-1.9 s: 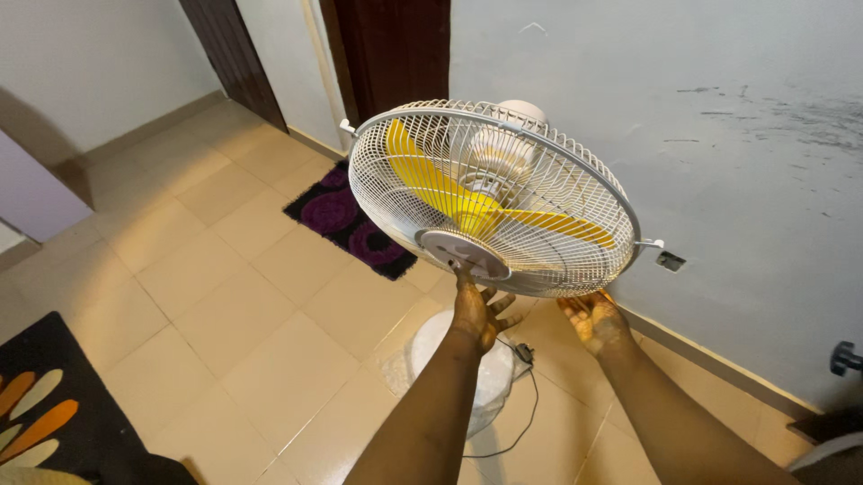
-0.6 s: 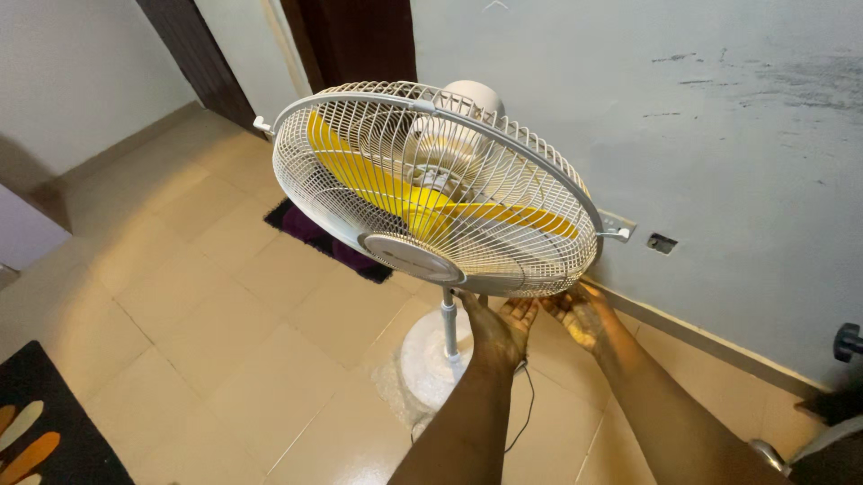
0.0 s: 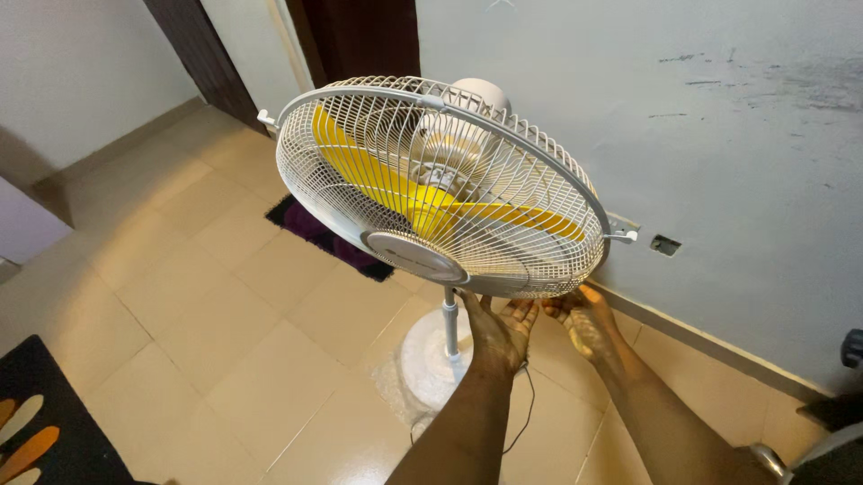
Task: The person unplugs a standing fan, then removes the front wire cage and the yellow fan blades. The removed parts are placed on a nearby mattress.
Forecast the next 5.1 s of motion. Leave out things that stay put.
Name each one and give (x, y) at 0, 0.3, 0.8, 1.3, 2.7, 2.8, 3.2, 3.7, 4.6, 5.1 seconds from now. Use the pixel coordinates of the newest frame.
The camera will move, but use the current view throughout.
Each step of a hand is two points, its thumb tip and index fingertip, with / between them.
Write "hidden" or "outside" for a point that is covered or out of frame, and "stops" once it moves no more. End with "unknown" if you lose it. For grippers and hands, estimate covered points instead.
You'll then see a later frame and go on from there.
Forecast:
left hand: (456, 288)/(493, 283) (458, 286)/(495, 279) (445, 292)/(481, 284) (395, 263)/(427, 243) (349, 209)/(374, 209) (359, 217)/(387, 222) (380, 239)/(391, 234) (403, 250)/(413, 251) (407, 271)/(420, 256) (414, 273)/(428, 255)
right hand: (566, 284)/(554, 283) (565, 285)/(556, 283) (561, 290)/(556, 290) (536, 329)/(520, 329) (503, 323)/(514, 306) (495, 326)/(502, 307) (442, 327)/(442, 313) (390, 307)/(397, 293) (386, 286)/(391, 276) (401, 282)/(403, 276)

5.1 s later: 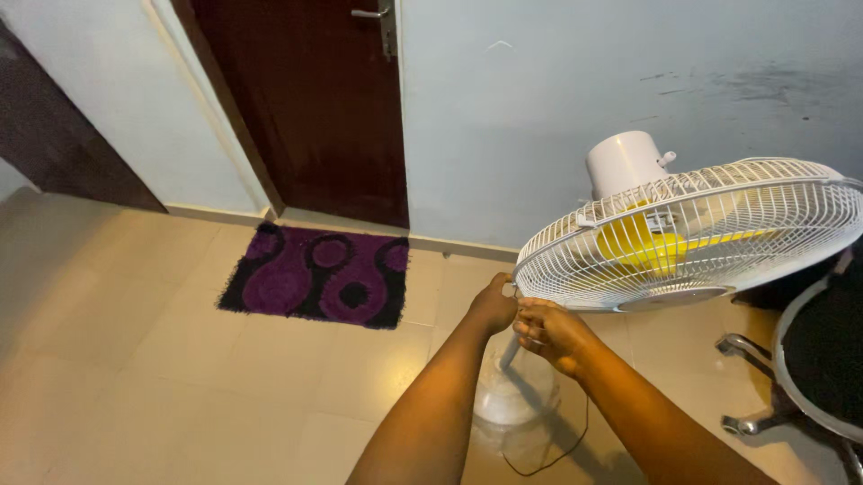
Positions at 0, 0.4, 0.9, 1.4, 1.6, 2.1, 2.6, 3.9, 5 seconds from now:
white front wire fan cage: (681, 245) (681, 245) (681, 245) (681, 245) (681, 245) (746, 215) (743, 215) (738, 246) (727, 184)
left hand: (515, 300)/(511, 281) (562, 305)/(567, 293) (573, 296)/(575, 283) (585, 288)/(593, 277) (593, 281)/(593, 278) (609, 299)/(605, 286) (610, 305)/(601, 290) (600, 319)/(596, 304) (612, 253)/(616, 248)
right hand: (524, 311)/(520, 306) (545, 301)/(543, 299) (576, 304)/(572, 298) (607, 306)/(603, 303) (637, 306)/(619, 309) (662, 316)/(656, 309) (669, 319)/(656, 310) (777, 333)/(767, 318) (752, 259)/(746, 264)

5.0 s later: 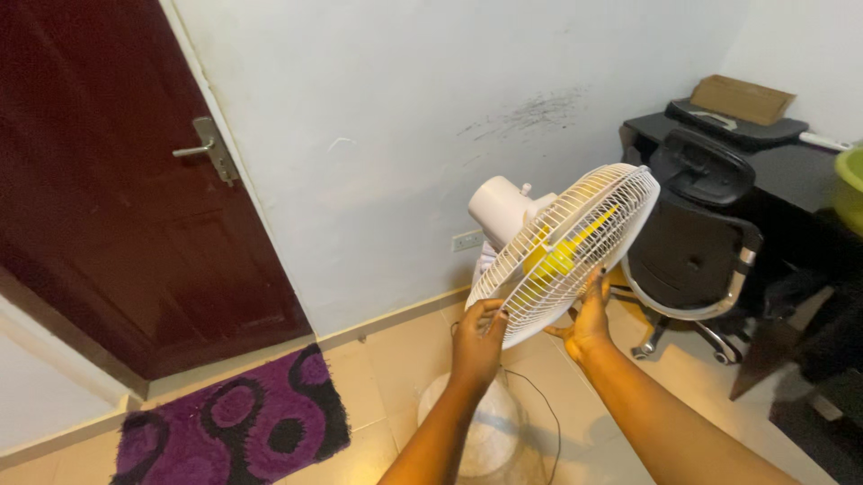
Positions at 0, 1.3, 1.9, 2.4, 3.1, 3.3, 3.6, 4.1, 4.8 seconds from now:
white front wire fan cage: (577, 260) (551, 292) (553, 303) (565, 298) (568, 295) (565, 300) (573, 308) stops
left hand: (504, 313)/(505, 304) (447, 352)/(449, 345) (448, 357)/(447, 347) (460, 357)/(457, 346) (452, 311)/(446, 311) (451, 313)/(446, 316) (450, 310)/(448, 313) (459, 301)/(457, 308) (455, 296)/(455, 297)
right hand: (603, 271)/(597, 269) (622, 233)/(630, 212) (629, 242)/(640, 224) (626, 237)/(642, 217) (596, 228)/(613, 214) (603, 223)/(610, 215) (612, 225)/(616, 212) (602, 229)/(600, 223) (598, 223)/(598, 219)

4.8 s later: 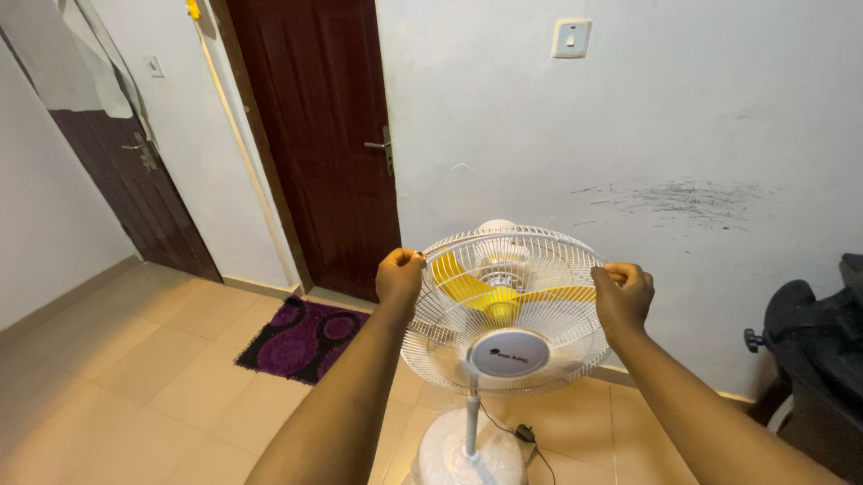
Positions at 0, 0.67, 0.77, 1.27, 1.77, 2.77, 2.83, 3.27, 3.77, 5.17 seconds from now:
white front wire fan cage: (508, 318) (519, 329) (520, 330) (520, 332) (534, 318) (536, 362) (534, 368) (525, 377) (529, 397) (553, 450)
left hand: (422, 257)/(424, 260) (426, 270)/(429, 274) (424, 270)/(429, 274) (418, 270)/(423, 271) (424, 260)/(428, 260) (415, 305)/(417, 329) (418, 313)/(419, 340) (437, 346)/(448, 357) (452, 378)/(456, 373) (437, 391)/(444, 359)
right hand: (593, 269)/(603, 270) (610, 267)/(613, 265) (609, 265)/(612, 261) (597, 252)/(602, 262) (603, 230)/(621, 261) (604, 275)/(617, 308) (605, 282)/(614, 315) (626, 320)/(642, 362) (646, 393)/(650, 394) outside

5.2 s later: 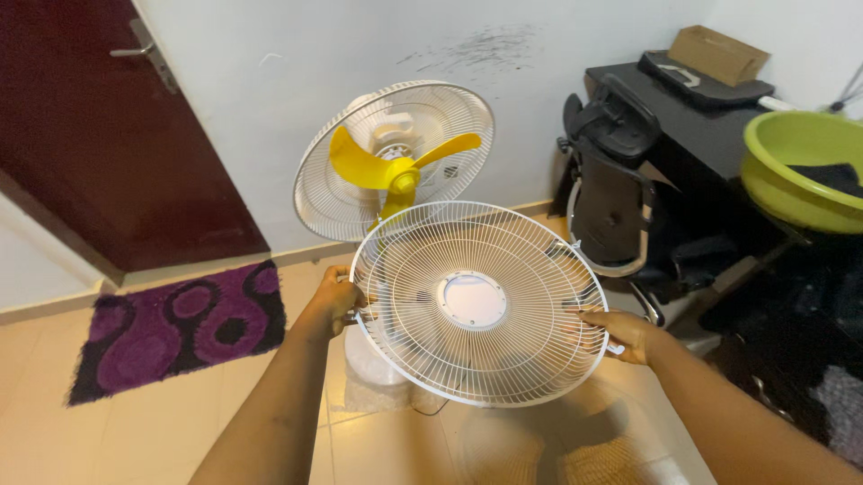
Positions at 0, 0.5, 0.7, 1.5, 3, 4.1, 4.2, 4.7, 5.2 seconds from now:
white front wire fan cage: (475, 302) (442, 313) (416, 318) (306, 423) outside outside outside hidden hidden
left hand: (361, 302)/(355, 272) (323, 329)/(319, 300) (296, 340)/(289, 310) outside outside unknown
right hand: (583, 314)/(573, 318) (544, 325)/(536, 322) (519, 319)/(512, 317) (397, 330)/(397, 335) outside outside outside outside outside

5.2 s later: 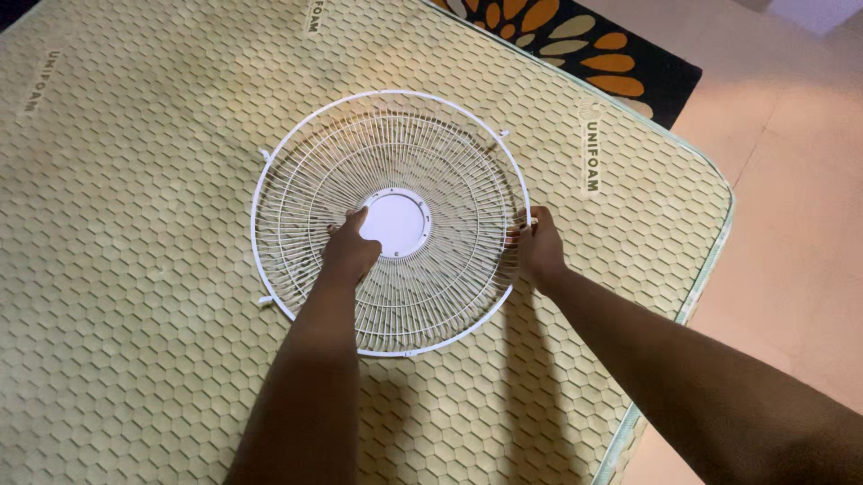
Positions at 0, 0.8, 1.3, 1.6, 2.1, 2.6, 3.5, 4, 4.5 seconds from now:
white front wire fan cage: (394, 222) (410, 254) (410, 254) (410, 254) hidden hidden hidden hidden hidden
left hand: (372, 248)/(360, 207) (440, 282)/(441, 245) (712, 335)/(718, 323) outside outside unknown
right hand: (524, 228)/(519, 219) (588, 280)/(591, 269) outside/(859, 416) outside outside unknown

